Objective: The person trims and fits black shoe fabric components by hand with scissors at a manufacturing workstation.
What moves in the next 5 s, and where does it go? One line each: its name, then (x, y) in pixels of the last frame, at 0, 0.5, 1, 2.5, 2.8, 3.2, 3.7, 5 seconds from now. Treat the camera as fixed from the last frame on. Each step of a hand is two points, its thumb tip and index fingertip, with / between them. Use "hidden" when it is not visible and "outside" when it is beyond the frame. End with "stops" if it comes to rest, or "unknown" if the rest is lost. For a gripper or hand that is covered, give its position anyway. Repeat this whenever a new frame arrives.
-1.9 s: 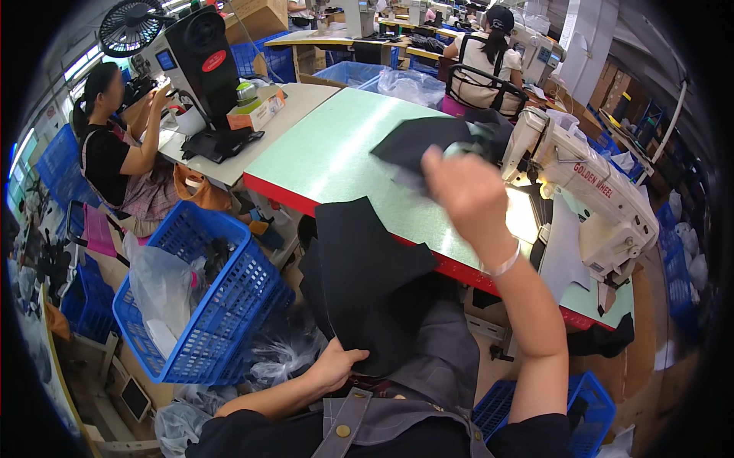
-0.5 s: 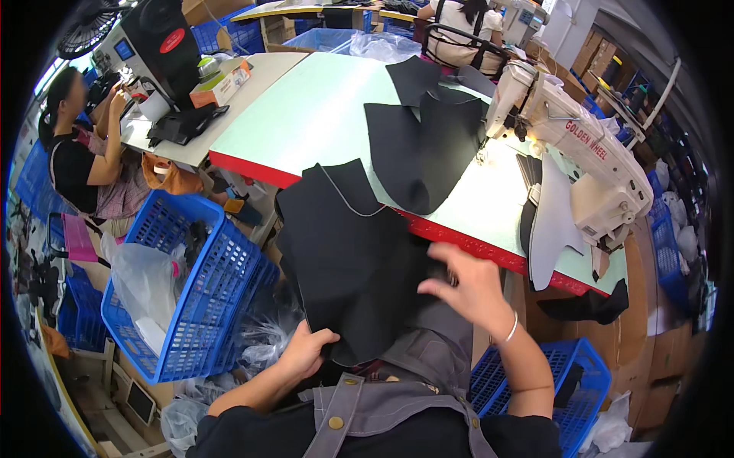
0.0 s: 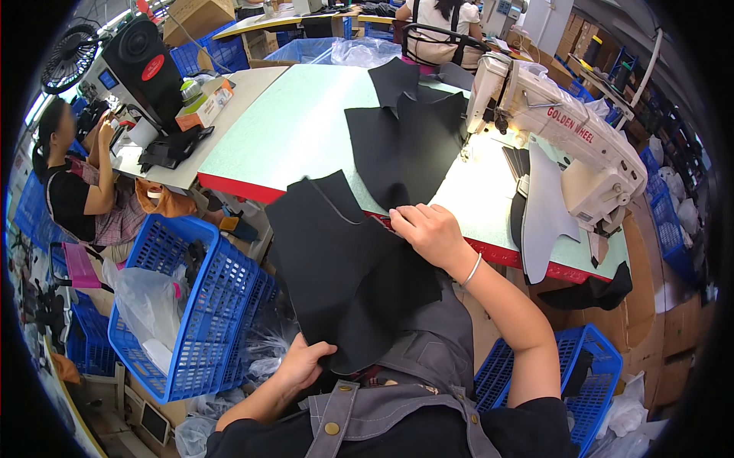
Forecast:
small metal thread snips: (388, 221) (394, 212) (395, 209) (393, 221) (378, 225) (396, 207) (404, 208) (394, 236)
stack of black fabric pieces: (344, 281) (341, 276) (335, 287) (338, 287) (338, 287) (334, 292) (334, 295) (347, 292)
black fabric shoe upper: (404, 149) (405, 140) (386, 142) (332, 281) (332, 281) (327, 290) (327, 302) hidden
black fabric shoe upper: (400, 84) (400, 84) (400, 84) (400, 84) (400, 84) (388, 144) (389, 142) (340, 288)
left hand: (334, 349)/(333, 319) (335, 350)/(338, 320) (349, 351)/(347, 323) (348, 361)/(346, 338) (350, 361)/(348, 334) (311, 325)/(304, 314) (308, 320)/(262, 286) (333, 346)/(349, 336)
right hand: (403, 224)/(399, 216) (399, 215)/(398, 198) (397, 202)/(379, 188) (406, 228)/(405, 214) (395, 228)/(392, 219) (400, 209)/(391, 198) (412, 208)/(401, 199) (399, 247)/(403, 225)

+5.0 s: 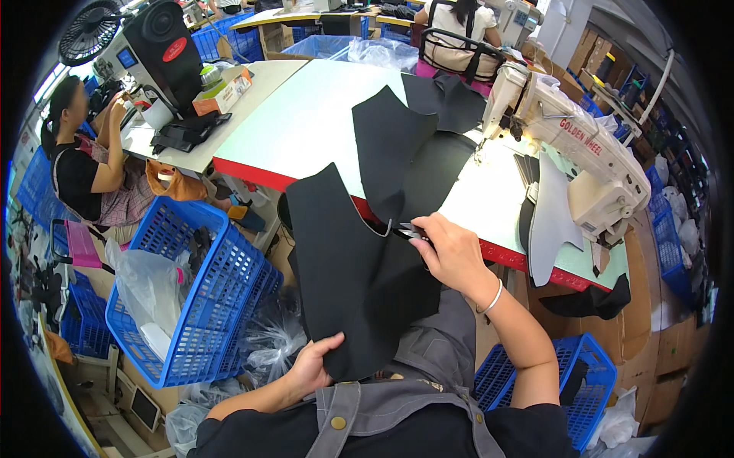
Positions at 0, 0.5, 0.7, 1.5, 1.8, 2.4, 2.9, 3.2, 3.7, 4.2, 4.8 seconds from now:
small metal thread snips: (409, 231) (396, 229) (392, 228) (373, 224) (366, 279) (397, 263) (418, 252) (404, 220) (394, 220) (395, 226) (395, 233)
stack of black fabric pieces: (358, 284) (346, 288) (347, 287) (349, 285) (342, 290) (353, 283) (354, 283) (354, 284) (354, 285) (340, 287) (351, 281)
black fabric shoe upper: (361, 275) (345, 283) (350, 286) (352, 284) (333, 285) hidden hidden hidden hidden hidden hidden
black fabric shoe upper: (407, 155) (407, 155) (407, 155) (407, 155) (381, 182) (363, 264) (359, 279) (359, 281) (359, 282) (327, 277) hidden
black fabric shoe upper: (445, 101) (445, 101) (445, 101) (445, 101) (445, 101) (445, 101) (445, 101) (445, 101) (420, 154) (388, 233) (346, 279)
black fabric shoe upper: hidden hidden hidden hidden hidden (431, 88) (431, 88) (431, 88) (431, 88) (431, 88) (430, 171)
left hand: (341, 338)/(357, 329) (362, 367)/(361, 339) (359, 365)/(359, 340) (359, 366)/(361, 340) (349, 341)/(361, 327) (357, 353)/(361, 330) (339, 357)/(344, 324) (337, 356)/(340, 324) (337, 352)/(343, 326) (332, 324)/(353, 317) (332, 318)/(346, 312)
right hand: (414, 242)/(418, 221) (354, 230)/(351, 207) (383, 218)/(377, 193) (389, 228)/(388, 222) (387, 256)/(376, 241) (381, 336)/(360, 326) (416, 270)/(426, 243) (418, 226)/(418, 217) (407, 225)/(406, 215) (371, 339)/(360, 334) (405, 223)/(391, 215)

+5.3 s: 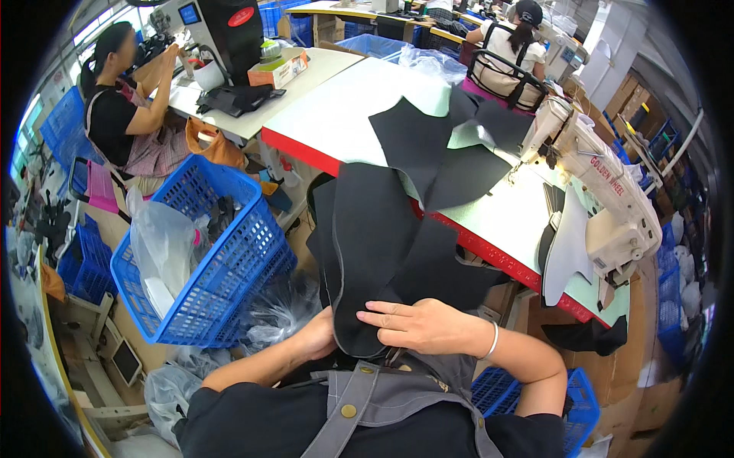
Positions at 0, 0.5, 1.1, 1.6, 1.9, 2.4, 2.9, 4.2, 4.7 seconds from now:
small metal thread snips: hidden hidden (447, 233) (442, 220) (478, 175) (448, 223) (408, 279) (467, 262) (448, 258)
black fabric shoe upper: (396, 254) (386, 254) (387, 263) (387, 263) (384, 265) hidden hidden hidden hidden
black fabric shoe upper: (438, 158) (438, 158) (438, 158) (447, 156) (452, 135) (395, 242) (386, 260) (401, 276) (397, 277)
left hand: (353, 305)/(367, 303) (363, 336)/(369, 314) (357, 347)/(364, 320) (357, 334)/(368, 313) (359, 337)/(371, 314) (358, 340)/(371, 311) (373, 335)/(373, 315) (358, 339)/(360, 317) (357, 340)/(358, 326)
right hand: (397, 331)/(392, 330) (411, 336)/(391, 319) (461, 238)/(459, 230) (450, 225)/(447, 201) (478, 178)/(470, 166) (386, 351)/(380, 342) (407, 263)/(403, 239) (461, 272)/(475, 249) (443, 262)/(458, 250)

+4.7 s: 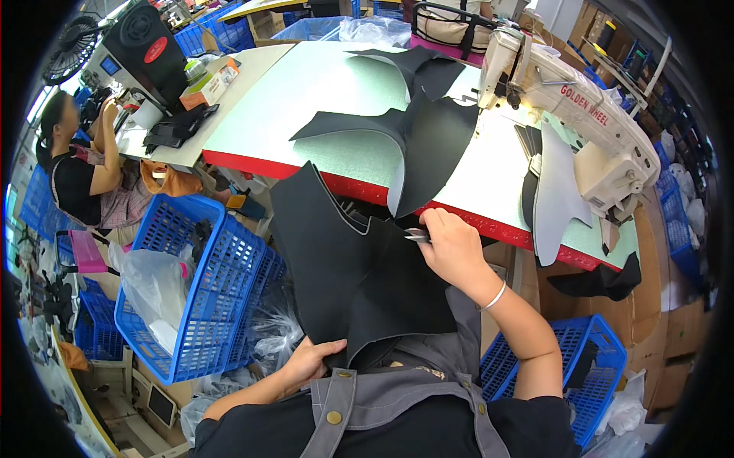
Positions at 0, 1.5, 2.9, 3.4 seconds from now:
small metal thread snips: (417, 236) (392, 216) (364, 360) (437, 261)
black fabric shoe upper: (413, 143) (413, 143) (343, 252) (350, 270)
left hand: (344, 342)/(344, 325) (345, 340)/(346, 321) (341, 317)/(353, 315) (351, 354)/(355, 324)
right hand: (414, 241)/(427, 225) (409, 222)/(404, 211) (365, 344)/(350, 337) (437, 259)/(422, 238)

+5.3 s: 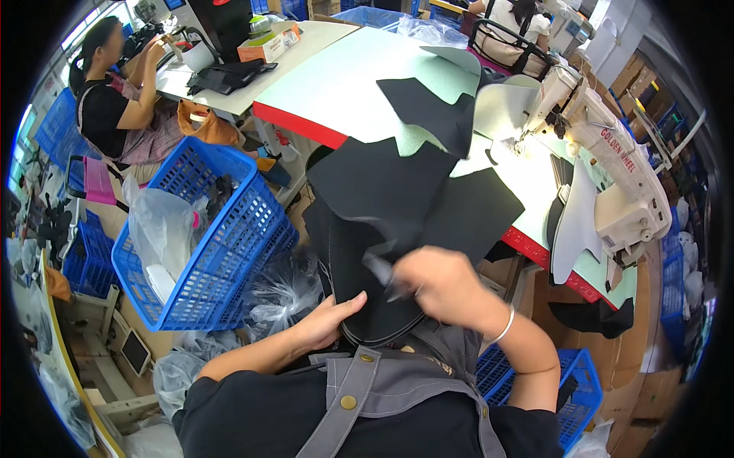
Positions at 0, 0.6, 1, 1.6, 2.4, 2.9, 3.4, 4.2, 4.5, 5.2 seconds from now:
small metal thread snips: (398, 291) hidden hidden (437, 195) (462, 138) (384, 334) (399, 284) (421, 198) (426, 196) (389, 332)
stack of black fabric pieces: (378, 263) (384, 250) (384, 259) (387, 254) (387, 254) (382, 248) (392, 255) (381, 259) (384, 257) (377, 265)
black fabric shoe upper: (419, 212) (395, 232) (395, 242) (388, 252) (392, 249) hidden hidden hidden hidden hidden
black fabric shoe upper: (447, 117) (447, 117) (447, 117) (447, 117) (475, 108) (383, 239) (396, 247) (386, 260) (390, 255) hidden
black fabric shoe upper: (468, 66) (468, 66) (468, 66) (468, 66) (468, 66) (468, 66) (468, 66) (468, 66) (440, 130) (374, 227)
left hand: (361, 296)/(374, 290) (358, 314)/(375, 294) (369, 316)/(374, 294) (356, 328)/(361, 298) (365, 307)/(372, 294) (356, 309)/(378, 300) (369, 314)/(377, 302) (358, 330)/(358, 304) (361, 326)/(362, 300) (347, 259)/(358, 249)
right hand: (411, 281)/(404, 277) (388, 335)/(380, 326) (401, 335)/(384, 328) (453, 203)/(456, 203) (470, 148)/(470, 137) (395, 331)/(384, 322) (380, 338)/(370, 325) (430, 210)/(434, 200) (433, 199)/(438, 187) (398, 321)/(393, 316)

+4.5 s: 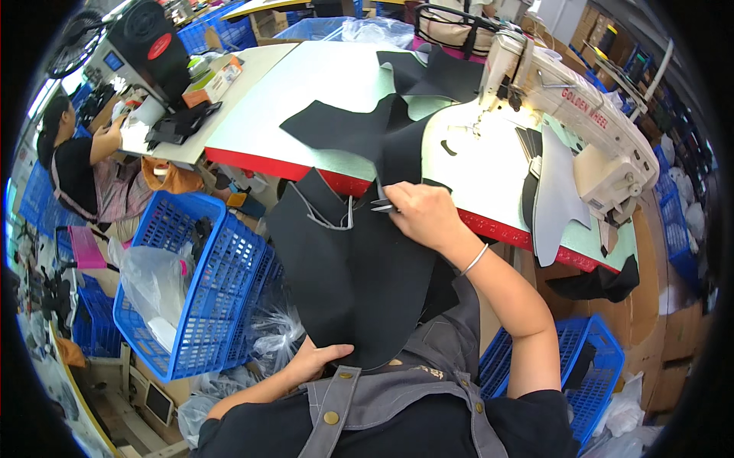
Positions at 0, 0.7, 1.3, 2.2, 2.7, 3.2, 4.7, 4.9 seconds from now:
small metal thread snips: (384, 206) (373, 350) (357, 352) (427, 306) (456, 285) hidden (389, 202) (404, 142)
stack of black fabric pieces: (358, 275) (350, 285) (345, 283) (366, 279) (365, 271) (356, 268) stops
black fabric shoe upper: (378, 137) (345, 243) (334, 249) (362, 247) (376, 265) (373, 261) (361, 269) (364, 275)
black fabric shoe upper: (430, 74) (430, 74) (430, 74) (430, 74) (430, 74) (430, 74) (392, 136) (390, 117)
left hand: (348, 347)/(346, 320) (319, 285)/(330, 272) (269, 317)/(225, 294) (365, 341)/(354, 267) (363, 348)/(358, 267) (376, 337)/(390, 291) (379, 342)/(386, 294) (385, 335)/(390, 282)
right hand: (392, 208)/(393, 195) (381, 337)/(373, 334) (365, 341)/(361, 334) (431, 217)/(445, 202) (427, 282)/(432, 271) (442, 265)/(435, 261) (396, 197)/(386, 172) (411, 147)/(393, 132)

